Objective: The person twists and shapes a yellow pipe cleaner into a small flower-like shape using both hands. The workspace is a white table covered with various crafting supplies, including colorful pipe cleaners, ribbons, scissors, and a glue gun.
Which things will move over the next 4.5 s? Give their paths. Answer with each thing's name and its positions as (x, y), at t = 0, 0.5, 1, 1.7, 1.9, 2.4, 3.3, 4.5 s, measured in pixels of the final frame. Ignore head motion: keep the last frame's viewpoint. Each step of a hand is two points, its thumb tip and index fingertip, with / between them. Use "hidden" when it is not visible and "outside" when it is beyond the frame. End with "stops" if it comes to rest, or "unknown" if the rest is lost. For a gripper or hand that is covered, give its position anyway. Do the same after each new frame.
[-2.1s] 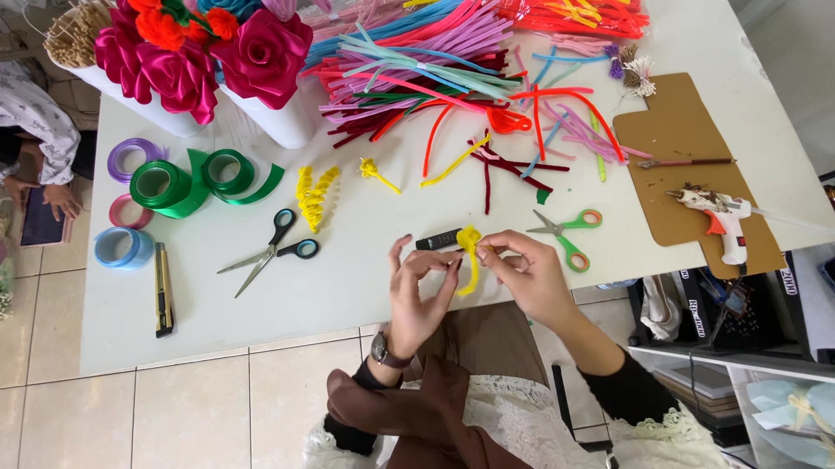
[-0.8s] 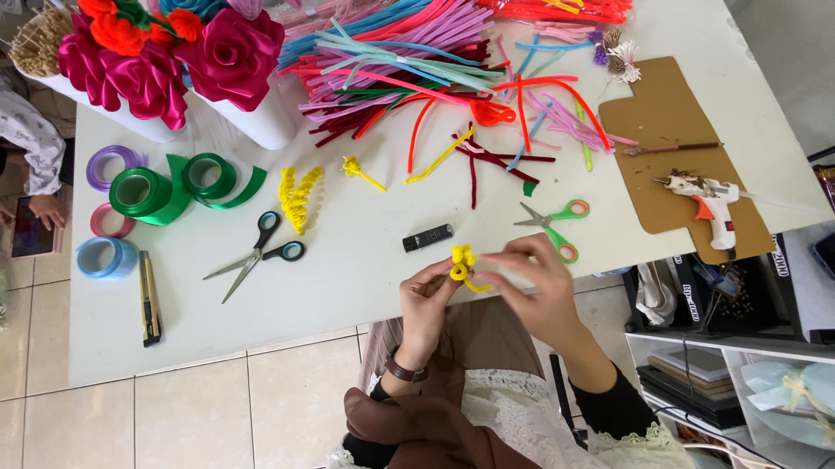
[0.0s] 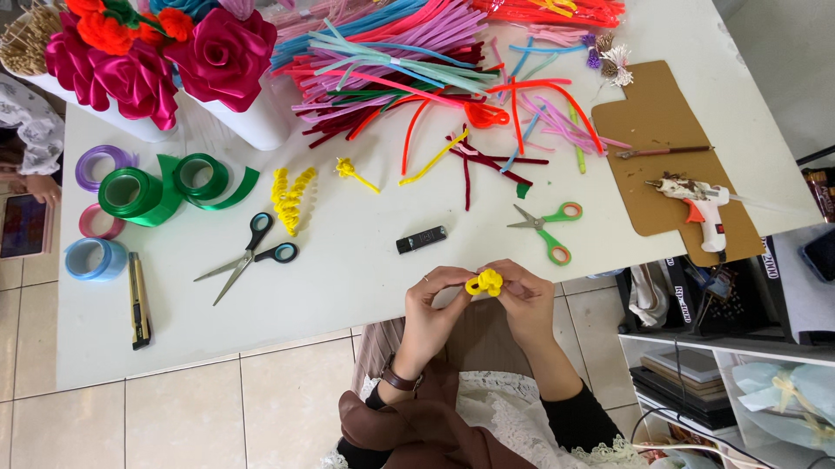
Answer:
yellow pipe cleaner flower: (485, 283) (483, 274) (478, 275) (476, 276) (471, 274) (473, 287) (472, 295) (476, 284)
left hand: (473, 287)/(476, 277) (468, 288)/(472, 285) (467, 281)/(472, 273) (469, 285)/(467, 278) (471, 285)/(470, 278) (461, 290)/(467, 289) (466, 302)/(467, 298) (476, 303)/(472, 294)
right hand: (484, 283)/(484, 271) (485, 280)/(481, 283) (477, 289)/(481, 294) (481, 287)/(482, 291) (479, 285)/(480, 289) (483, 295)/(482, 298) (482, 305)/(483, 309) (483, 292)/(482, 297)

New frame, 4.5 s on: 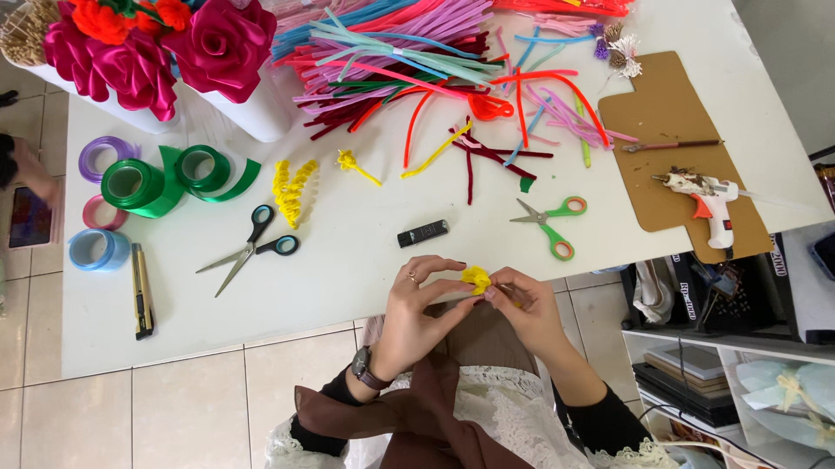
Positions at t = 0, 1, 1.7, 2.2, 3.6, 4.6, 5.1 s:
yellow pipe cleaner flower: (476, 279) (484, 298) (478, 302) (484, 319) (468, 285) (485, 274) (482, 279)
left hand: (475, 298)/(472, 289) (473, 319)/(489, 274) (490, 334)/(500, 280) (495, 322)/(504, 314) (468, 289)/(484, 276) (491, 283)/(499, 275) (487, 293)/(496, 271)
right hand: (484, 287)/(482, 292) (490, 301)/(478, 298) (483, 310)/(473, 299) (481, 324)/(480, 309) (480, 295)/(478, 293) (499, 291)/(508, 290) (503, 281)/(503, 282)

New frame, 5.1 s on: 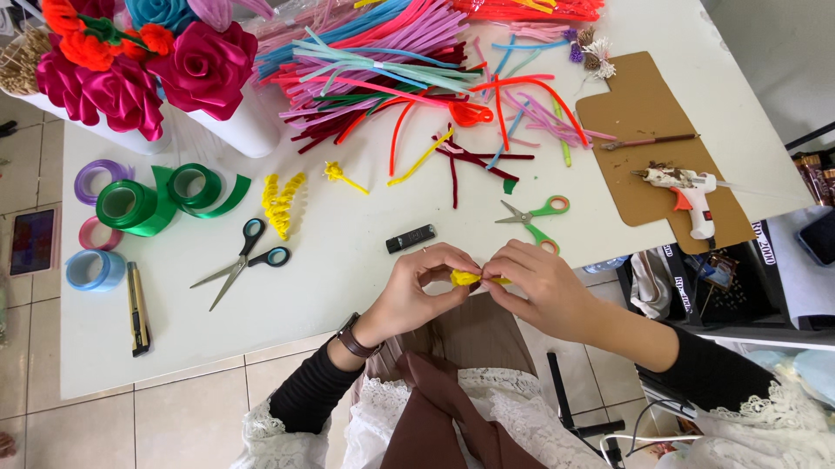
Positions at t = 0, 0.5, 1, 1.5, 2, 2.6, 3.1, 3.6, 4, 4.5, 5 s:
yellow pipe cleaner flower: (466, 278) (474, 304) (473, 309) (479, 350) (492, 301) (485, 362) (509, 326) (476, 354) (488, 339) (484, 303) (490, 347)
left hand: (471, 291)/(479, 270) (478, 327)/(490, 286) (481, 319)/(489, 298) (482, 360)/(496, 352) (494, 324)/(494, 299) (492, 359)/(490, 360) (499, 333)/(504, 325) (491, 353)/(483, 349) (495, 339)/(487, 341) (489, 310)/(487, 294) (489, 350)/(498, 339)
right hand: (486, 279)/(486, 280) (489, 317)/(492, 319) (491, 312)/(489, 310) (496, 361)/(484, 365) (491, 317)/(503, 311) (494, 370)/(484, 364) (513, 339)/(501, 316) (491, 351)/(486, 346) (499, 345)/(489, 339) (496, 315)/(499, 315) (497, 351)/(526, 332)

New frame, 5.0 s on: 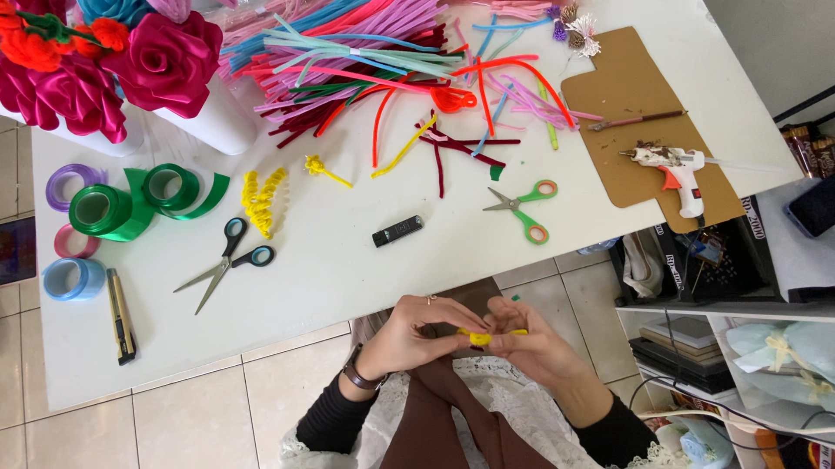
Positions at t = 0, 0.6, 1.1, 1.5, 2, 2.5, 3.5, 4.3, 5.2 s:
yellow pipe cleaner flower: (478, 339) (464, 327) (438, 364) (441, 316) (444, 289) (445, 288) (447, 282) (449, 279) (452, 293)
left hand: (476, 343)/(484, 332) (468, 325)/(468, 323) (423, 335)/(439, 344) (451, 327)/(455, 331) (443, 300)/(452, 313) (429, 302)/(443, 305) (438, 289)/(445, 295) (432, 288)/(439, 289) (441, 300)/(450, 317)
right hand: (485, 342)/(515, 321) (474, 318)/(451, 287) (499, 308)/(496, 305) (460, 313)/(441, 302) (453, 289)/(449, 288) (448, 296)/(448, 300) (449, 285)/(455, 296) (460, 267)/(464, 275) (459, 307)/(457, 297)

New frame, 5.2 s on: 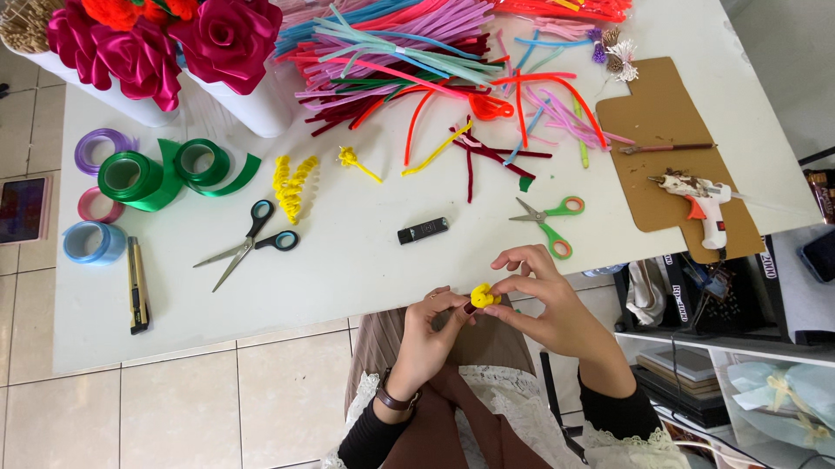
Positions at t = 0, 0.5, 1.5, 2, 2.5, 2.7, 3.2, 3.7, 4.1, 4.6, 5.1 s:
yellow pipe cleaner flower: (483, 297) (481, 294) (474, 296) (473, 291) (472, 291) (470, 290) (478, 294) (473, 286) (467, 291) (472, 285) (466, 231)
left hand: (470, 303)/(477, 321) (471, 301)/(478, 315) (467, 307)/(473, 321) (465, 300)/(474, 315) (466, 303)/(474, 313) (466, 301)/(473, 311) (471, 304)/(476, 311) (468, 300)/(475, 308) (467, 298)/(474, 306) (466, 294)/(478, 305) (459, 248)/(454, 234)
right hand: (490, 311)/(489, 301) (487, 308)/(487, 301) (473, 312)/(481, 306) (479, 299)/(483, 304) (477, 297)/(481, 297) (472, 299)/(476, 299) (480, 293)/(486, 300) (478, 293)/(483, 294) (492, 313)/(499, 291) (476, 297)/(479, 299) (473, 241)/(478, 251)

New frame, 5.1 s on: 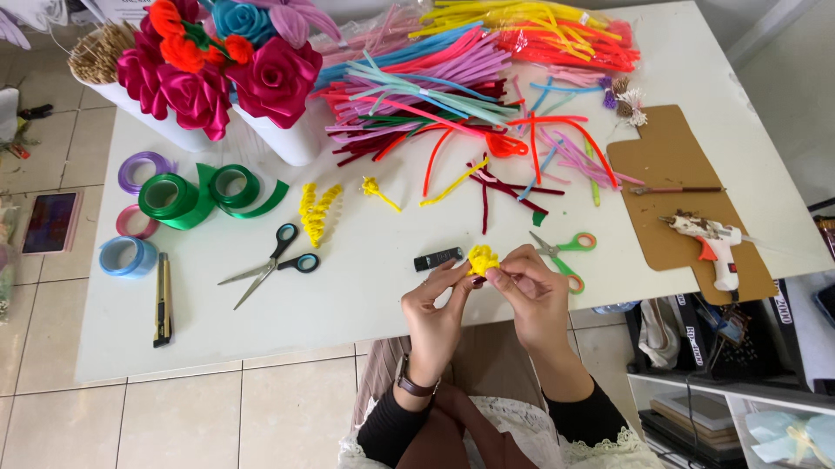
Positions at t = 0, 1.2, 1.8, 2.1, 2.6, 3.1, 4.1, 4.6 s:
yellow pipe cleaner flower: (483, 261) (455, 248) (460, 255) (459, 256) (469, 270) (475, 267) (476, 280) (477, 278)
left hand: (476, 277)/(471, 263) (445, 255)/(449, 253) (451, 263)/(455, 263) (454, 263)/(457, 264) (455, 272)/(459, 273) (447, 277)/(465, 278) (438, 284)/(459, 287) (439, 283)/(461, 284)
right hand: (489, 270)/(494, 279) (462, 261)/(457, 261) (464, 265)/(462, 268) (458, 274)/(457, 260) (475, 276)/(473, 284) (475, 276)/(477, 283) (480, 289)/(482, 295) (487, 286)/(484, 283)

